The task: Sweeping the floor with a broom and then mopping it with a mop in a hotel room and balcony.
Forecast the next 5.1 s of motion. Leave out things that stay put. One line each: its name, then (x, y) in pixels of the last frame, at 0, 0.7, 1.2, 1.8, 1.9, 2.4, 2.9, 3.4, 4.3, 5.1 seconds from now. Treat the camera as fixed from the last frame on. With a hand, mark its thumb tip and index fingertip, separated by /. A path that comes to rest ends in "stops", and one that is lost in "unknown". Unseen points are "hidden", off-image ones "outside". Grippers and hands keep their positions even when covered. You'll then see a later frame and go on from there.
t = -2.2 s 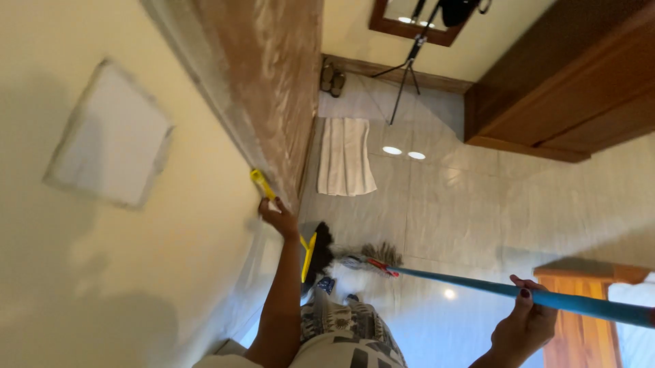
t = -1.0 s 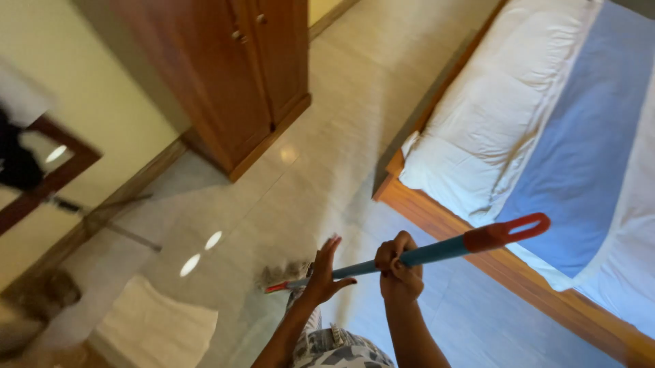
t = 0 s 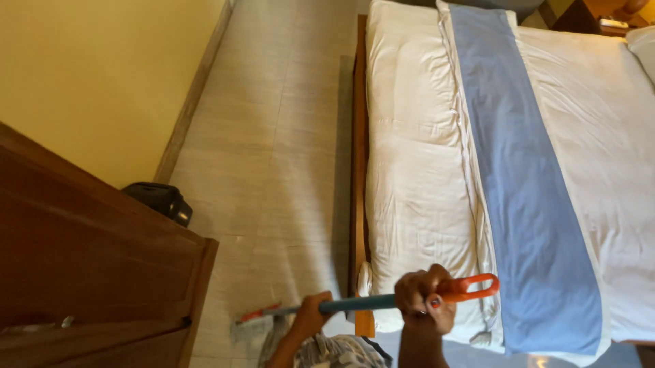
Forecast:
string mop with blue handle: (330, 306) (303, 120) outside outside outside outside outside outside outside outside
left hand: (340, 309)/(328, 309) (317, 152)/(314, 153) (289, 33)/(281, 35) outside outside outside outside outside outside outside
right hand: (433, 297)/(429, 294) (351, 54)/(354, 64) outside outside outside outside outside outside outside outside

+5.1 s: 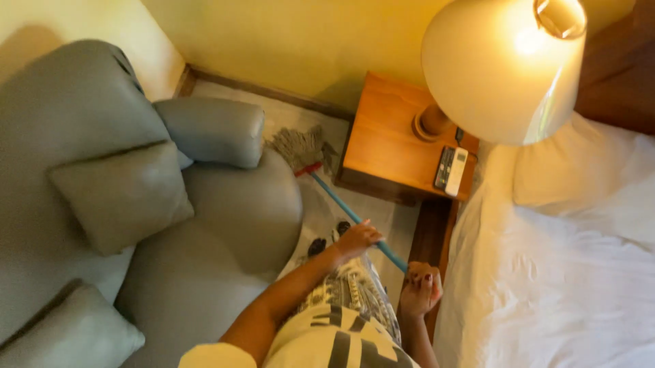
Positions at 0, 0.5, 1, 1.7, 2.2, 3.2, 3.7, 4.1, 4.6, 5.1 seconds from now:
string mop with blue handle: (358, 222) (321, 140) (321, 130) (286, 99) (308, 96) (314, 98) (321, 108) (344, 130) (348, 216) (356, 246)
left hand: (380, 243)/(384, 239) (337, 159)/(341, 153) (350, 148)/(348, 147) (318, 120)/(305, 122) (341, 119)/(331, 128) (347, 135)/(343, 137) (348, 151)/(336, 149) (366, 171)/(352, 167) (369, 237)/(355, 240) (373, 269)/(361, 260)
right hand: (428, 278)/(423, 283) (377, 156)/(374, 164) (379, 157)/(378, 165) (340, 106)/(345, 117) (376, 101)/(374, 119) (368, 80)/(366, 102) (362, 107)/(363, 131) (367, 151)/(366, 169) (392, 264)/(397, 266) (413, 311)/(410, 322)

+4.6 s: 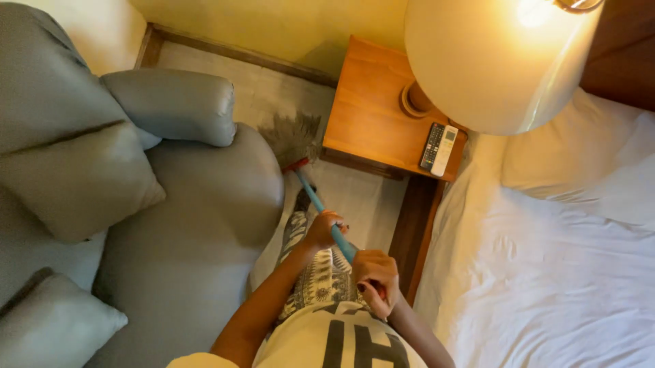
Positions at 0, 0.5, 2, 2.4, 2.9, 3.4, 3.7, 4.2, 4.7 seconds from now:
string mop with blue handle: (322, 212) (334, 238) outside outside outside outside outside outside outside
left hand: (348, 225)/(334, 228) (354, 254)/(342, 245) outside outside outside outside outside outside outside
right hand: (360, 281)/(366, 281) (384, 319)/(382, 326) outside outside outside outside outside outside outside

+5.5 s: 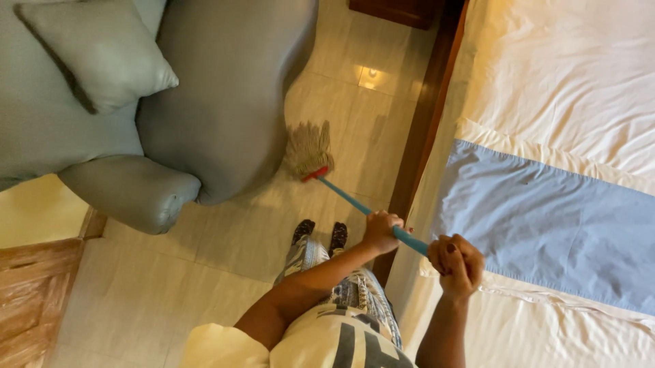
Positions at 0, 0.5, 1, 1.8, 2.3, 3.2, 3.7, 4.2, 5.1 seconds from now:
string mop with blue handle: (369, 213) (394, 203) (330, 280) (320, 321) (258, 337) outside outside outside (43, 342)
left hand: (413, 231)/(396, 236) (409, 228)/(403, 225) (351, 313)/(349, 312) (335, 352)/(328, 343) (294, 346)/(284, 342) outside outside outside (113, 337)/(99, 334)
right hand: (456, 249)/(452, 266) (404, 268)/(398, 267) outside outside outside outside outside outside outside

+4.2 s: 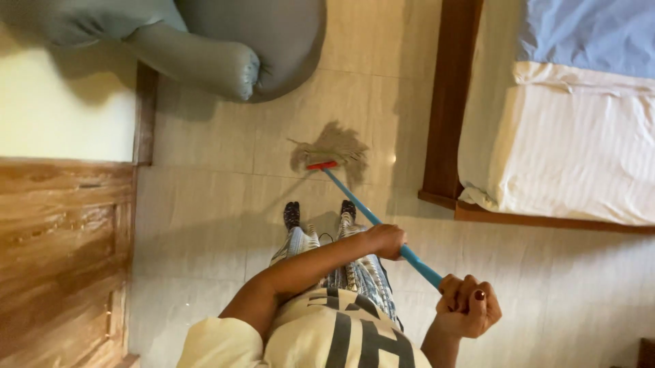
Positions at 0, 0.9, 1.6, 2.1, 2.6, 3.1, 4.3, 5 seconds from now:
string mop with blue handle: (377, 222) (182, 172) (180, 186) (198, 212) (265, 188) (273, 251) (139, 361) (102, 313)
left hand: (404, 259)/(396, 254) (235, 180)/(221, 180) (230, 182)/(226, 188) (250, 197)/(250, 203) (314, 185)/(312, 185) (318, 219)/(314, 221) (180, 304)/(183, 310) (160, 266)/(164, 267)
right hand: (480, 291)/(472, 309) (207, 210)/(213, 213) (204, 225)/(212, 229) (245, 200)/(259, 212) (308, 210)/(318, 223) (323, 235)/(324, 239) (123, 355)/(142, 357) outside

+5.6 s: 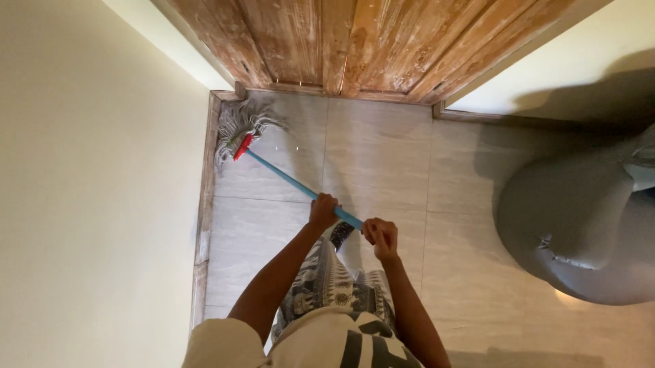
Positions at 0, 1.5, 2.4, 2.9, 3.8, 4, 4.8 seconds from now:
string mop with blue handle: (315, 196) (386, 229) (341, 282) (470, 332) (300, 344) (331, 360) outside
left hand: (344, 206)/(337, 206) (421, 246)/(410, 242) (365, 278)/(357, 277) (491, 347)/(482, 339) (327, 340)/(321, 335) (368, 360)/(352, 355) outside
right hand: (380, 225)/(375, 234) (483, 288)/(471, 288) (412, 326)/(405, 324) outside outside outside outside

